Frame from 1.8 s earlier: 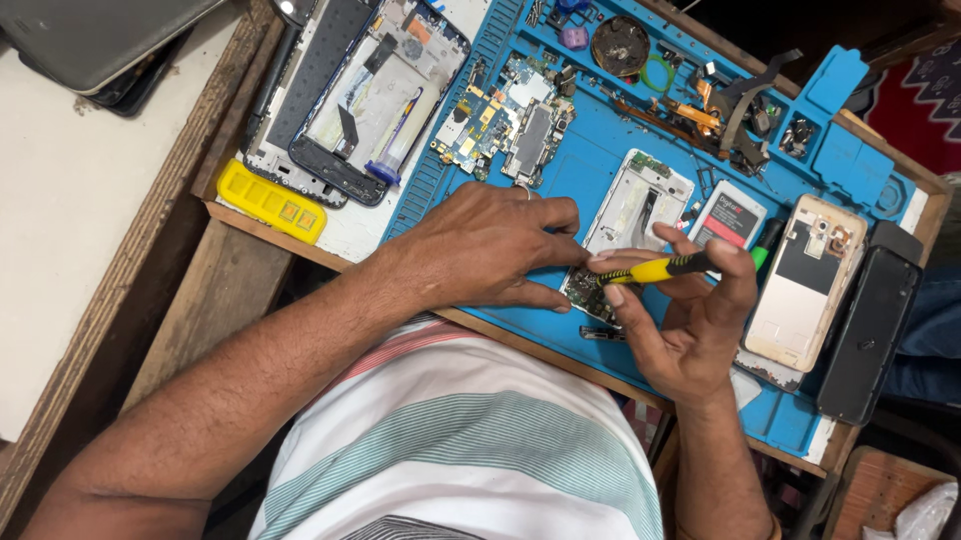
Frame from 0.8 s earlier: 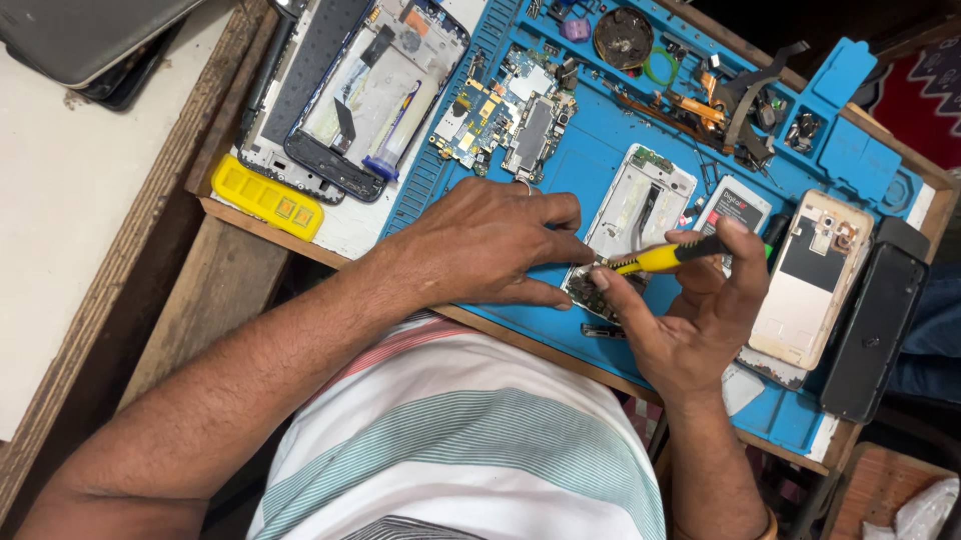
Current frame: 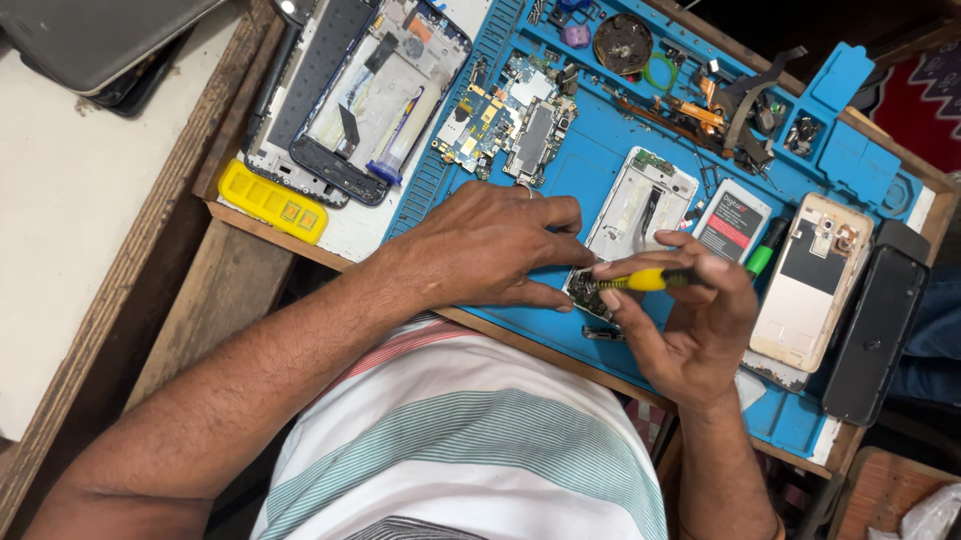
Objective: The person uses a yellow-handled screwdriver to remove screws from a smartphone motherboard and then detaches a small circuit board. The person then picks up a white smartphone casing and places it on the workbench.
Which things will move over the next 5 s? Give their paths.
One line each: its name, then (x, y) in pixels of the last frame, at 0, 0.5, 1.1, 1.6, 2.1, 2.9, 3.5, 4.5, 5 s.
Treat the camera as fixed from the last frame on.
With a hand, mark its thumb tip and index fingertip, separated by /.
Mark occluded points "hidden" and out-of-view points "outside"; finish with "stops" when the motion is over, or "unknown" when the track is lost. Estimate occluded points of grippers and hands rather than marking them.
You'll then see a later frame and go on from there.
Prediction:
yellow-handled screwdriver: (646, 279) (650, 261) (650, 266) (651, 260) (649, 257) (674, 249) (691, 236) (739, 242) (710, 229)
left hand: (565, 312)/(585, 263) (561, 309)/(580, 261) (560, 310)/(577, 260) (561, 310)/(584, 261) (564, 314)/(582, 261) (562, 313)/(582, 263) (578, 301)/(576, 277) (589, 324)/(610, 266) (592, 316)/(609, 259)
right hand: (607, 290)/(707, 242) (607, 280)/(709, 228) (608, 285)/(704, 232) (606, 287)/(707, 220) (598, 282)/(708, 211) (624, 279)/(741, 207) (634, 266)/(764, 189) (695, 260)/(772, 183) (675, 282)/(698, 251)

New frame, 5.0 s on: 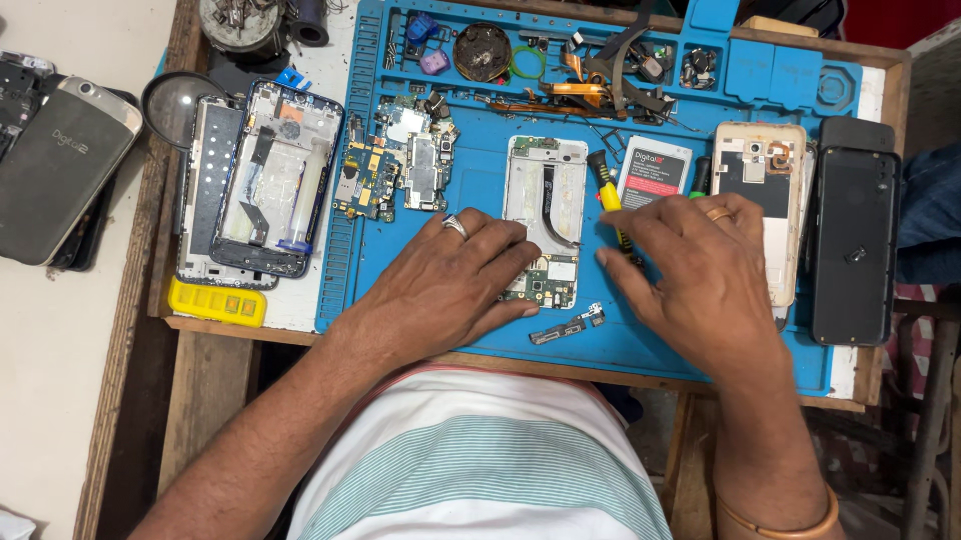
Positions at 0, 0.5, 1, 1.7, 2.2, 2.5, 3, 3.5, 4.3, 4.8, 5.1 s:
small green circuit board: (542, 280) (537, 279) (538, 264) (559, 260) (551, 276) (533, 257) (528, 260) (522, 245) (552, 238) (561, 233) (554, 229)
left hand: (530, 314)/(529, 256) (509, 314)/(515, 252) (514, 290)/(511, 249) (519, 275)/(519, 255) (506, 298)/(517, 256) (494, 283)/(498, 226) (510, 293)/(510, 275) (513, 283)/(516, 281) (515, 265)/(508, 276) stops
right hand: (600, 258)/(610, 221) (563, 320)/(568, 255) (571, 273)/(568, 253) (595, 269)/(589, 255) (592, 271)/(588, 249) (568, 279)/(572, 216) (540, 288)/(542, 225) (542, 280)/(540, 235) (598, 228)/(574, 200) (627, 226)/(586, 197) (599, 211)/(572, 179)

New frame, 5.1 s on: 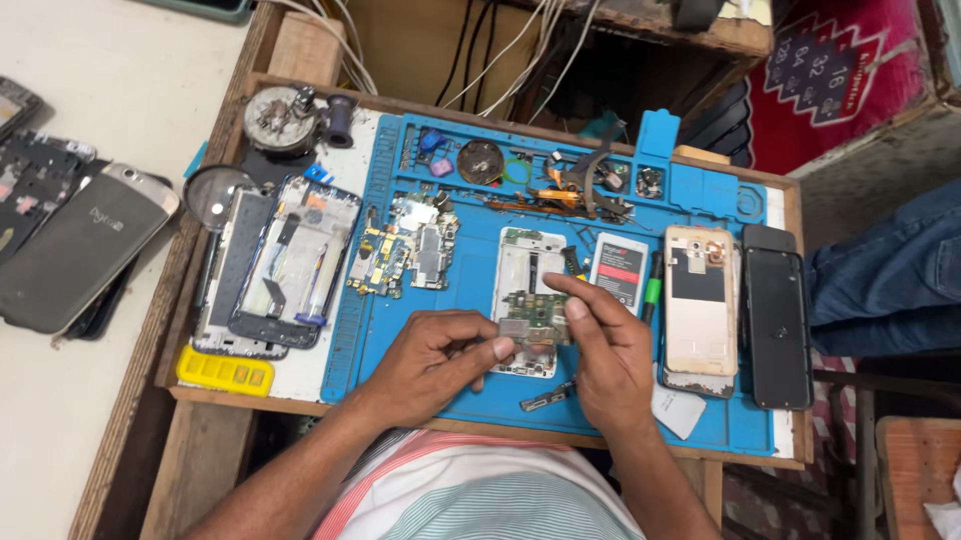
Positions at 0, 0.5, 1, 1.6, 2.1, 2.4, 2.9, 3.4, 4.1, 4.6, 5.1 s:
small green circuit board: (535, 321) (527, 329) (529, 326) (524, 345) (526, 322) (522, 312) (528, 312) stops
left hand: (505, 347)/(501, 362) (502, 351)/(501, 361) (502, 348)/(505, 357) (495, 368)/(495, 360) (484, 322)/(499, 321) (478, 315)/(493, 315) (483, 320)/(500, 320) (486, 325)/(493, 337) (476, 315)/(498, 327) stops
right hand: (573, 306)/(550, 280) (566, 317)/(548, 288) (563, 315)/(547, 288) (563, 343)/(556, 324) (527, 350)/(542, 295) (521, 346)/(542, 285) (528, 341)/(556, 280) (529, 339)/(560, 277) (527, 343)/(560, 282) stops

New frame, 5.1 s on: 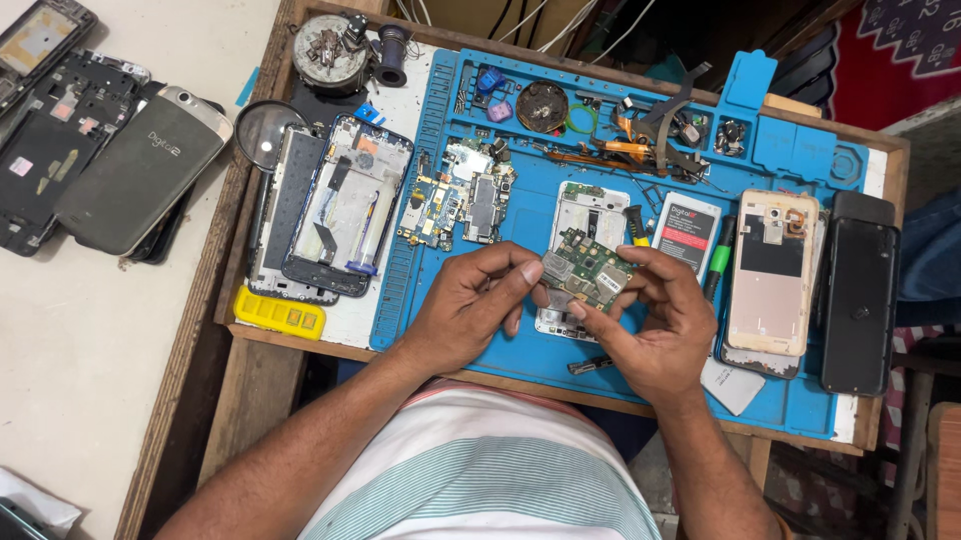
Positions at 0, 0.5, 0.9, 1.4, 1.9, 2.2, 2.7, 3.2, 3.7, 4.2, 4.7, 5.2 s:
small green circuit board: (586, 270) (588, 274) (576, 286) (575, 283) (576, 284) (575, 285) (575, 285) (569, 265) (570, 268) (570, 267) (585, 279) (566, 281)
left hand: (530, 273)/(547, 287) (540, 282)/(552, 270) (547, 287)/(541, 309) (545, 285)/(537, 308) (547, 292)/(535, 312) (547, 289)/(533, 310) (545, 287)/(543, 307) (536, 274)/(544, 281) (539, 278)/(540, 294) (533, 273)/(550, 286) (540, 283)/(561, 271) (541, 279)/(559, 245)
right hand: (578, 306)/(622, 250) (614, 290)/(617, 278) (621, 283)/(598, 299) (628, 287)/(598, 293) (613, 293)/(595, 283) (616, 290)/(593, 283) (614, 291)/(590, 280) (603, 299)/(598, 268) (589, 303)/(607, 247) (591, 301)/(610, 244) (596, 301)/(604, 275) (605, 288)/(608, 253)

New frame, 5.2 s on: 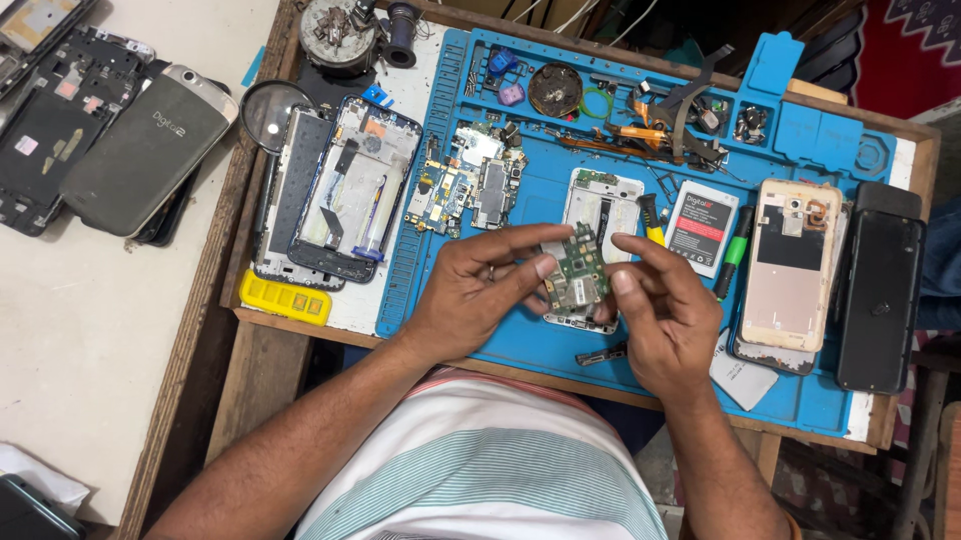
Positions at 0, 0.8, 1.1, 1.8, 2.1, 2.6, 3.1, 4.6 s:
left hand: (549, 270)/(568, 234) (555, 294)/(563, 222) (548, 281)/(566, 251) (547, 276)/(569, 263) (545, 273)/(568, 259) (546, 276)/(565, 245) (548, 270)/(560, 255) (552, 275)/(565, 226)
right hand: (615, 280)/(620, 244) (616, 282)/(622, 246) (610, 289)/(610, 251) (626, 285)/(613, 251) (625, 282)/(621, 226) (620, 284)/(613, 245) (606, 283)/(608, 253) (587, 297)/(594, 275)

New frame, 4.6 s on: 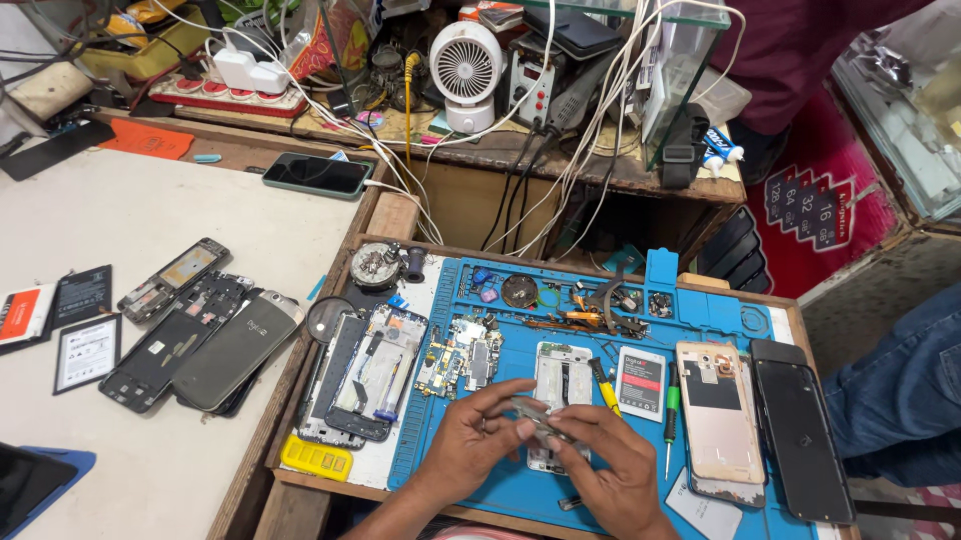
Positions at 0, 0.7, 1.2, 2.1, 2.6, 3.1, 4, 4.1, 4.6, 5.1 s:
small green circuit board: (535, 424) (540, 433) (549, 432) (465, 358) stops
white smartphone casing with flex cable: (560, 405) (560, 405) (560, 405) (560, 405) (563, 433) (542, 413) (555, 378) (557, 381) (567, 379) (557, 392)
small black plastic bracket strip: (572, 503) (572, 503) (572, 503) (572, 503) (595, 517) hidden hidden hidden hidden hidden
left hand: (525, 429)/(532, 391) (534, 438)/(524, 431) (539, 448)/(539, 444) (465, 379)/(439, 336) (570, 413)/(556, 348) (535, 381)/(532, 340) (526, 368)/(518, 324) (531, 366)/(523, 321) (538, 366)/(531, 322) (532, 356)/(528, 317)
right hand: (558, 448)/(559, 426) (561, 442)/(562, 425) (571, 430)/(568, 401) (573, 421)/(586, 393) (613, 399)/(613, 391) (618, 465)/(618, 451) outside/(538, 519) (541, 504)/(547, 480) (559, 470)/(567, 450) (558, 469)/(565, 452)

